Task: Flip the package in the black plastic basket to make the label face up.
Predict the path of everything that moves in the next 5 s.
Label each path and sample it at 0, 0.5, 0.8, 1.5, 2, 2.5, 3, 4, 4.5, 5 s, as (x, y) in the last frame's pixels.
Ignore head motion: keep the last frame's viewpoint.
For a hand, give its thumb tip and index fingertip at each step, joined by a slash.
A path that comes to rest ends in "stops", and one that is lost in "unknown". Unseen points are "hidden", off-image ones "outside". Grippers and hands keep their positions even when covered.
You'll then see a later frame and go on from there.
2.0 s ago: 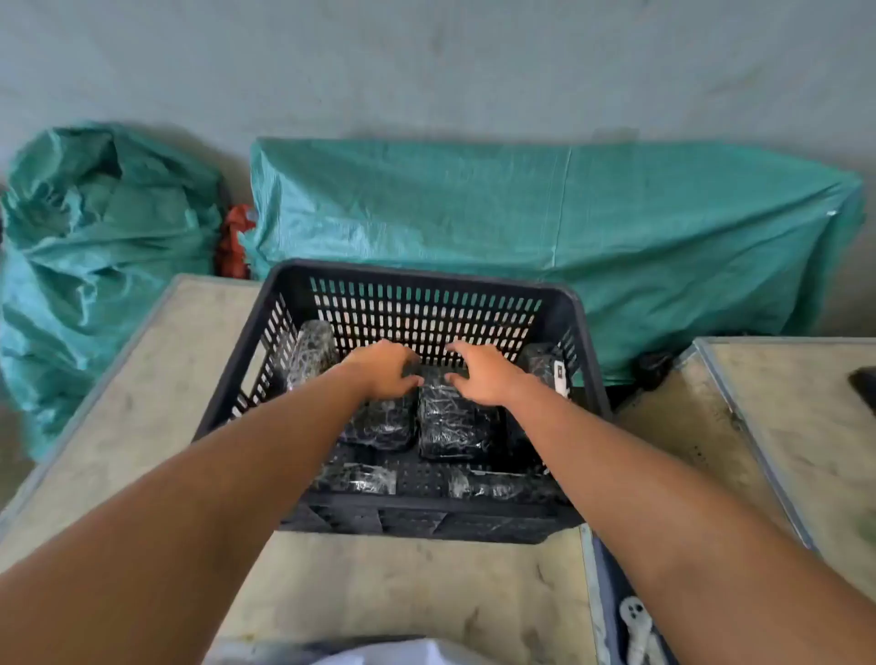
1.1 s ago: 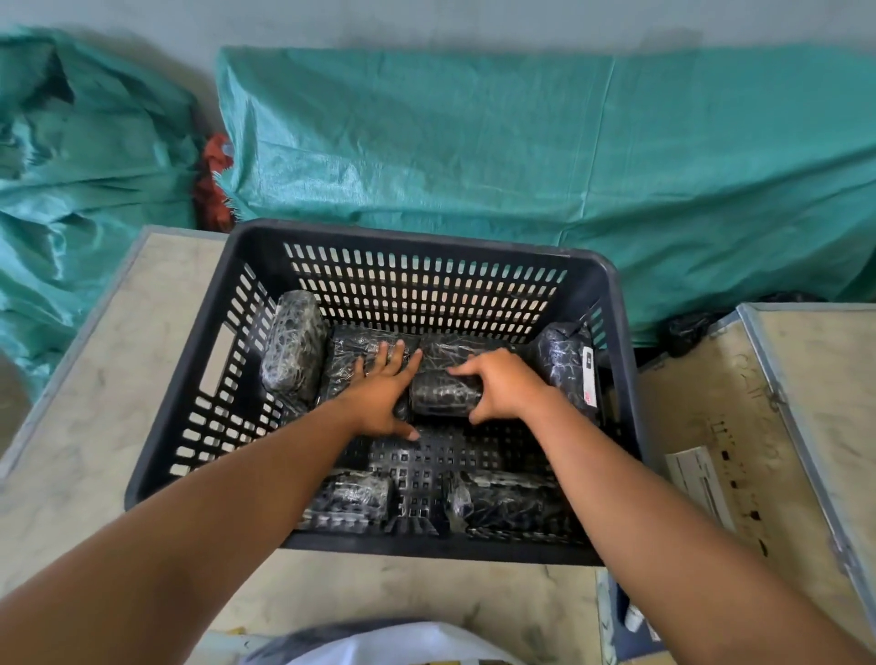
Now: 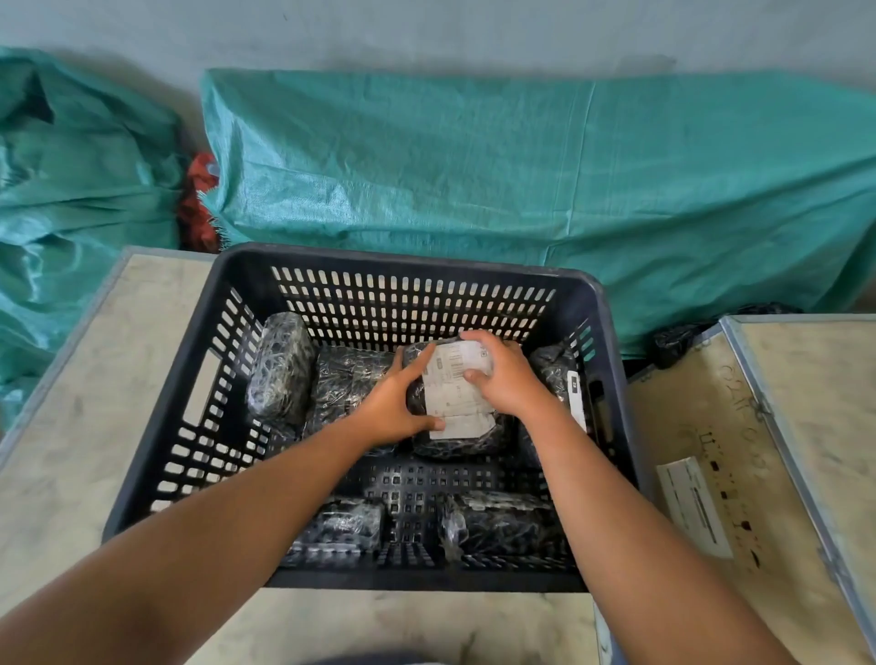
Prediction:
black plastic-wrapped package with white label: (457, 398) (458, 405) (471, 431) (471, 431) (471, 431) hidden hidden hidden hidden hidden
dark gray package with red-printed label: (558, 395) (558, 395) (558, 395) (513, 422) (552, 359) (497, 380) (471, 393) (479, 418) (513, 488) (513, 488)
bubble-wrapped package with handwritten label: (504, 527) (504, 527) (504, 527) (504, 527) (504, 527) (504, 527) (504, 527) (504, 527) (492, 504) (477, 456)
left hand: (440, 427)/(431, 342) (418, 448)/(434, 378) (423, 448)/(431, 376) (439, 457)/(446, 382) (514, 415)/(498, 320) (452, 337)/(468, 322) (430, 354)/(442, 328) (437, 439)/(436, 366) (461, 536)/(478, 458) (441, 461)/(460, 408)
right hand: (466, 373)/(460, 333) (490, 438)/(478, 370) (471, 364)/(475, 333) (485, 409)/(503, 358) (535, 324)/(554, 300) (503, 365)/(521, 315) (454, 455)/(486, 338) (492, 452)/(487, 415) (510, 515)/(509, 480) (505, 462)/(519, 442)

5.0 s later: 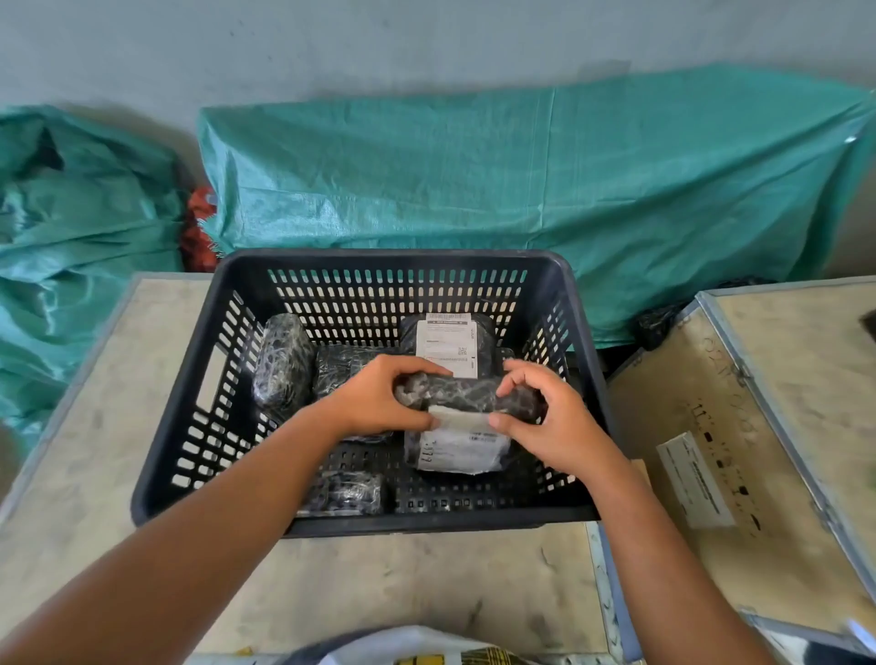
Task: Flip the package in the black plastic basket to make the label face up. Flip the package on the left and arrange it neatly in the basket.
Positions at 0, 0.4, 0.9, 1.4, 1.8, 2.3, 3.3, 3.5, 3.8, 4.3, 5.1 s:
bubble-wrapped package with handwritten label: (463, 418) (466, 369) (454, 335) (452, 325) (454, 324) (448, 341) (444, 352) (435, 354) (443, 353) stops
black plastic-wrapped package with white label: (349, 383) (349, 383) (349, 383) (349, 383) (349, 383) (349, 383) (349, 383) (349, 383) (349, 383) (347, 391) (336, 397)
left hand: (432, 427)/(446, 381) (430, 355)/(413, 291) (435, 370)/(412, 296) (429, 360)/(406, 289) (429, 358)/(406, 286) (435, 395)/(411, 306) (425, 399)/(405, 324) (374, 374)/(355, 309) (249, 374)/(234, 314) (209, 396)/(214, 324) (223, 383)/(207, 321)
right hand: (488, 421)/(498, 400) (493, 389)/(486, 355) (481, 340)/(476, 298) (481, 336)/(478, 291) (482, 336)/(482, 292) (466, 370)/(469, 309) (461, 415)/(466, 323) (416, 371)/(431, 314) (316, 395)/(320, 346) (358, 447)/(332, 378) (332, 386)/(318, 344)

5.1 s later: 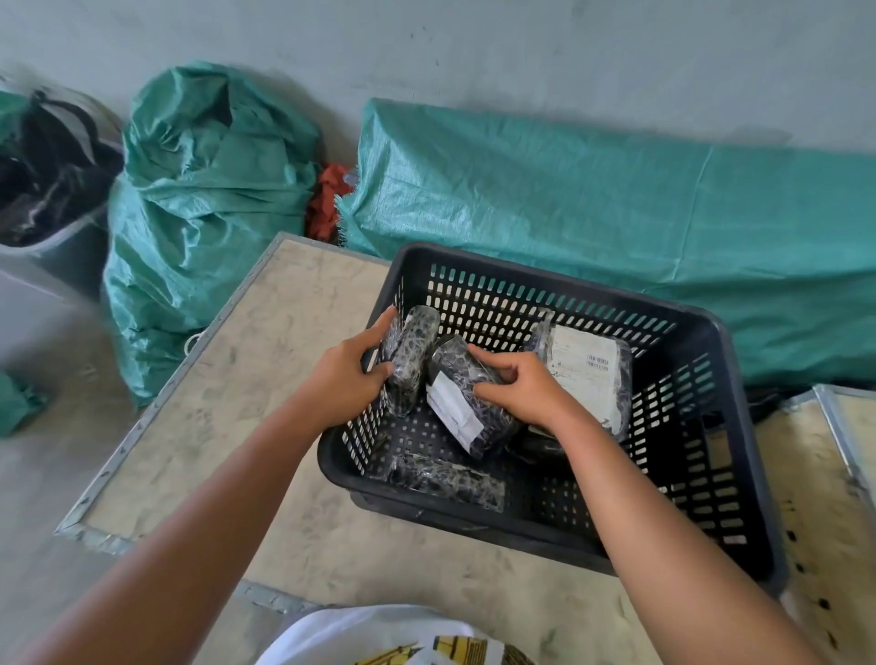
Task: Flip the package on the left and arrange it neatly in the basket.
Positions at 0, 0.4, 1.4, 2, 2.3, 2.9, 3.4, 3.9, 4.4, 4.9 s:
black plastic-wrapped package with white label: (472, 398) (515, 385) (489, 359) (477, 367) (474, 367) (469, 389) (474, 383) (472, 387) (465, 410) (465, 410)
left hand: (389, 359)/(391, 301) (433, 351)/(445, 320) (462, 367)/(475, 318) (459, 400)/(467, 323) (460, 400)/(469, 324) (447, 419)/(462, 367) (468, 389)/(470, 356) (458, 385)/(469, 326) (388, 385)/(383, 309) (382, 381)/(388, 304)
right hand: (475, 387)/(468, 344) (531, 361)/(512, 315) (491, 377)/(513, 308) (477, 377)/(502, 320) (483, 381)/(499, 318) (474, 413)/(495, 382) (476, 426)/(505, 376) (478, 401)/(485, 372) (383, 361)/(416, 325) (422, 368)/(450, 325)

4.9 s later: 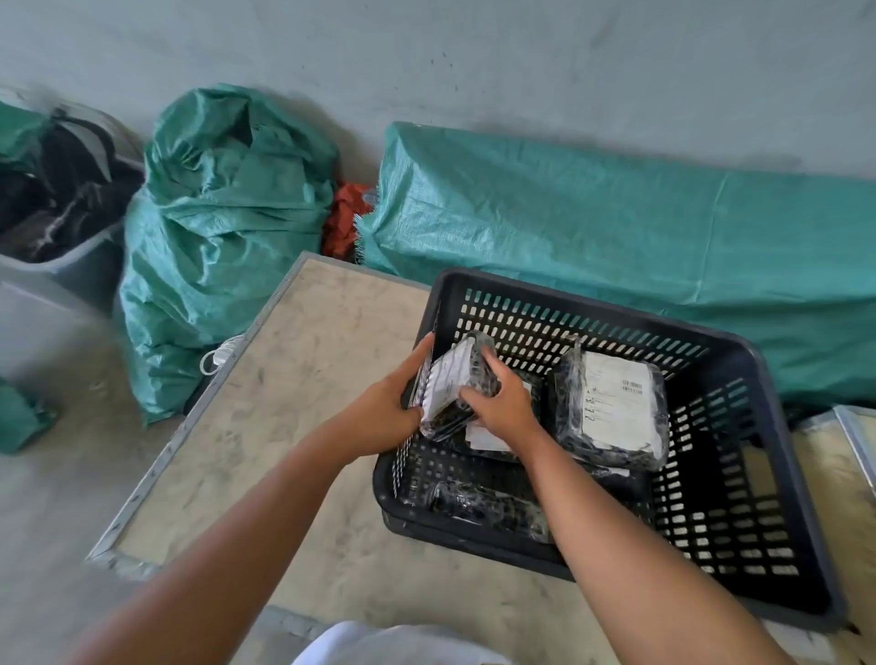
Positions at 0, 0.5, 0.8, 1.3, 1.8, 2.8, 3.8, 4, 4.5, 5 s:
bubble-wrapped package with barcode label: (456, 385) (570, 398) (625, 407) (608, 379) (551, 374) (543, 391) (632, 445) stops
bubble-wrapped package with barcode label: (487, 510) (487, 510) (487, 510) (487, 510) (487, 510) (487, 510) (500, 505) (497, 490) (523, 460) (544, 411)
left hand: (429, 409)/(434, 331) (438, 400)/(443, 334) (525, 378)/(531, 295) (526, 384)/(547, 311) (494, 388)/(502, 329) (482, 437)/(485, 367) (442, 512)/(491, 473) (450, 492)/(487, 437) (505, 416)/(513, 342) (513, 403)/(524, 342)
right hand: (458, 391)/(483, 348) (571, 373)/(568, 317) (633, 352)/(611, 299) (616, 309)/(612, 284) (518, 398)/(564, 328) (506, 431)/(539, 370) (529, 529)/(508, 498) (529, 510)/(510, 472) (561, 438)/(554, 414) (573, 414)/(603, 359)

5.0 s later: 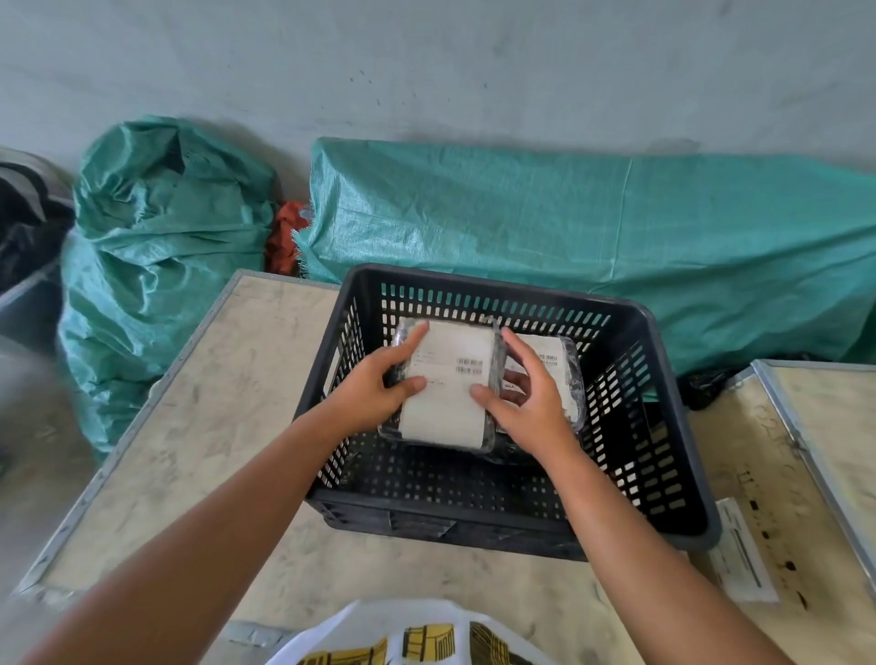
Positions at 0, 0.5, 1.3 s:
bubble-wrapped package with barcode label: (445, 385) (443, 361) (445, 364)
left hand: (420, 382)/(424, 324) (426, 357)/(422, 309) (424, 408)/(415, 339)
right hand: (472, 385)/(497, 331) (434, 416)/(474, 334) (436, 406)/(474, 346)

